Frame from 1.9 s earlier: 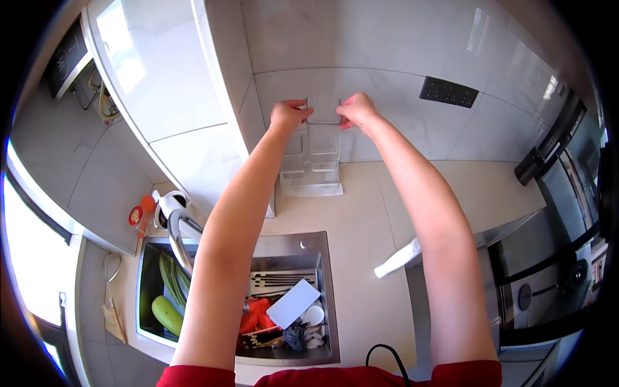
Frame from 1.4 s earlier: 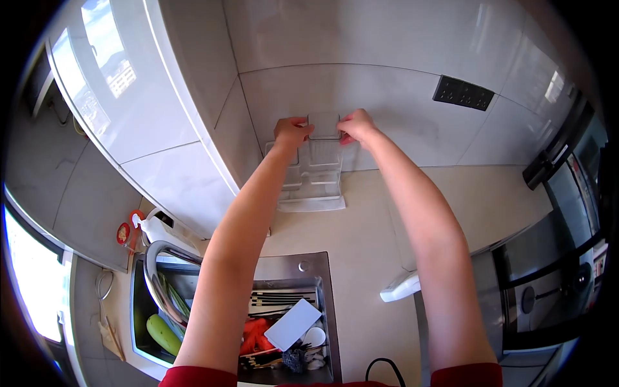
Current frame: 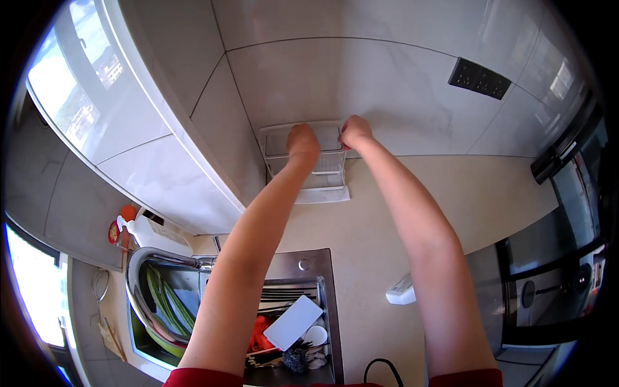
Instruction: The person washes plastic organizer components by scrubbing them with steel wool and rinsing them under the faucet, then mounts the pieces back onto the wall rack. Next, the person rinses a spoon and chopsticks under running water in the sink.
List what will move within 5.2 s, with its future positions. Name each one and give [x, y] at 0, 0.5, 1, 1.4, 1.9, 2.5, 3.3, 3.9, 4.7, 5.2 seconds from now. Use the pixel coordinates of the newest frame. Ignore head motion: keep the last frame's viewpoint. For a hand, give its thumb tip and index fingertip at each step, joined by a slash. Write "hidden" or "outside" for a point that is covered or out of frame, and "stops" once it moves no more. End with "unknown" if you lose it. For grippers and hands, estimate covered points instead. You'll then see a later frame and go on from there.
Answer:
white rectangular plastic drip tray: [293, 322] [293, 322] [293, 322] [290, 326] [283, 332] [255, 351] [251, 350] [259, 354] [260, 360] [256, 364]
chrome faucet lever: [217, 243] [217, 243] [217, 243] [217, 243] [217, 243] [206, 255] [194, 284] stops
left hand: [309, 141]/[308, 139] [312, 129]/[309, 125] outside [253, 362]/[250, 356] [247, 338]/[255, 338] [229, 355]/[238, 349] [236, 353]/[240, 343] [225, 339]/[233, 345] [230, 345]/[227, 342] [227, 353]/[225, 345]
right hand: [344, 138]/[345, 135] [341, 135]/[342, 136] [258, 306]/[257, 302] [294, 339]/[300, 339] [289, 339]/[290, 338] [214, 291]/[205, 278] [272, 351]/[263, 343] [287, 346]/[280, 342] [291, 352]/[285, 348] [286, 355]/[277, 352]

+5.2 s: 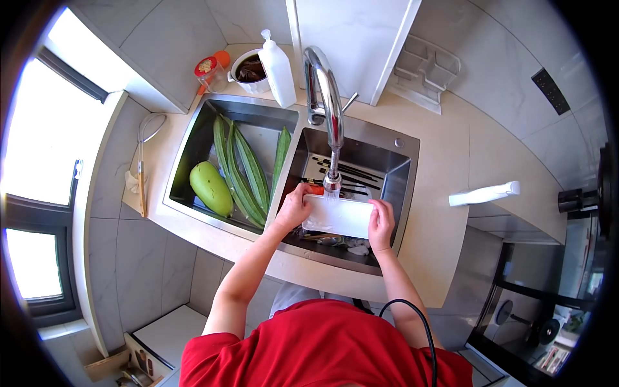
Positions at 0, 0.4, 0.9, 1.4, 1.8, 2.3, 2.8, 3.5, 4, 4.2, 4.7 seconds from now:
white rectangular plastic drip tray: [339, 217] [338, 216] [317, 205] [344, 208] [314, 208] [304, 193] [319, 207] [339, 210] [343, 224] [364, 196] [343, 224]
curved chrome faucet spout: [330, 97] [330, 97] [330, 97] [330, 97] [330, 97] [330, 97] [361, 53] [378, 57] stops
left hand: [308, 200]/[310, 191] [310, 193]/[314, 187] [289, 197]/[293, 183] [315, 212]/[316, 200] [293, 208]/[292, 193] [282, 203]/[285, 186] [308, 220]/[314, 207] [310, 202]/[312, 201] [329, 209]/[336, 210] [322, 175]/[327, 152] [325, 206]/[332, 202]
right hand: [376, 210]/[373, 202] [377, 209]/[374, 202] [343, 210]/[343, 202] [374, 202]/[376, 189] [364, 135]/[366, 124] [360, 131]/[331, 139] [385, 121]/[384, 115] [366, 222]/[356, 213] [375, 240]/[366, 232] [393, 220]/[390, 205] [372, 243]/[364, 234]

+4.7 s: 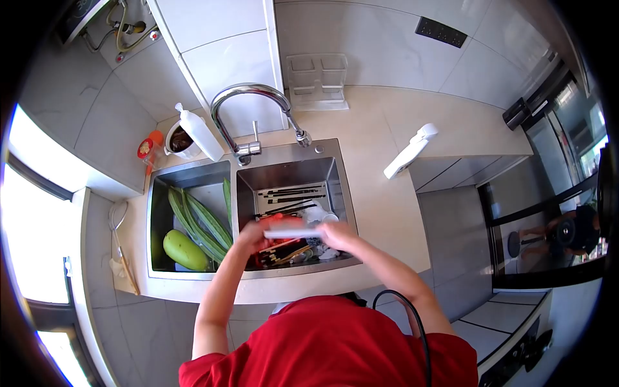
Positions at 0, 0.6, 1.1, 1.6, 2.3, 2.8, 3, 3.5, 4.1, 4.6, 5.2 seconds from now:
white rectangular plastic drip tray: [293, 233] [291, 200] [290, 202] [292, 208] [348, 96] [320, 101] stops
left hand: [271, 224]/[277, 219] [253, 200]/[256, 191] [247, 202]/[248, 180] [251, 212]/[252, 192] [280, 193]/[287, 191] [255, 231]/[260, 230] [259, 229]/[264, 228] [264, 231]/[269, 231] [264, 232]/[269, 231] [263, 231]/[267, 230] [271, 242]/[268, 236]
right hand: [324, 239]/[314, 234] [319, 209]/[310, 203] [318, 219]/[313, 207] [319, 216]/[308, 210] [365, 122]/[364, 110] [331, 114]/[327, 108] [329, 110]/[325, 104] [329, 104]/[322, 98] [331, 102]/[323, 96] [330, 99]/[324, 95] [300, 218]/[296, 213]

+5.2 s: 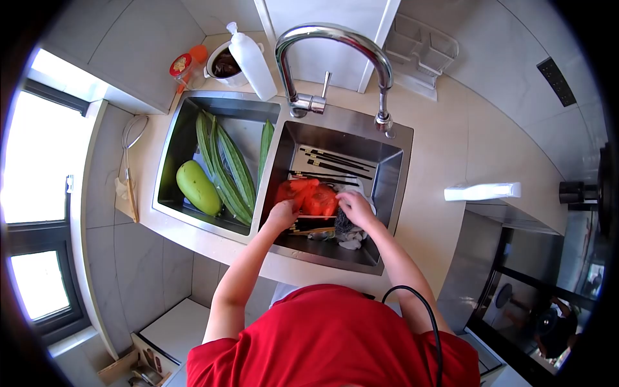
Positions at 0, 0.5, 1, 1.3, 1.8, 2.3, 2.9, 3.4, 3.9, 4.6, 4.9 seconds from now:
curved chrome faucet spout: [346, 35] [346, 35] [346, 35] [346, 35] [346, 35] [346, 35] [296, 93] stops
steel wool scrubber: [345, 219] [366, 200] [357, 241] stops
white plastic spoon: [365, 213] [365, 213] [365, 213] [366, 208] [367, 196] [346, 193] [297, 188] [298, 194] [299, 187] [318, 196] [314, 204]
left hand: [297, 215]/[296, 206] [317, 226]/[320, 217] [315, 229]/[318, 220] [311, 228]/[315, 222] [307, 228]/[312, 220] [321, 207]/[329, 193] [291, 200]/[295, 202] [293, 207]/[296, 209] [295, 203]/[300, 206] [301, 215]/[305, 219] [307, 219]/[309, 225]
right hand: [340, 203]/[338, 196] [364, 207]/[367, 197] [358, 228]/[361, 219] [365, 207]/[367, 204] [386, 183]/[386, 180] [368, 177]/[374, 184] [305, 170]/[304, 163] [346, 107]/[352, 105] [320, 84]/[326, 99] [296, 216]/[293, 205] [309, 180]/[317, 183]

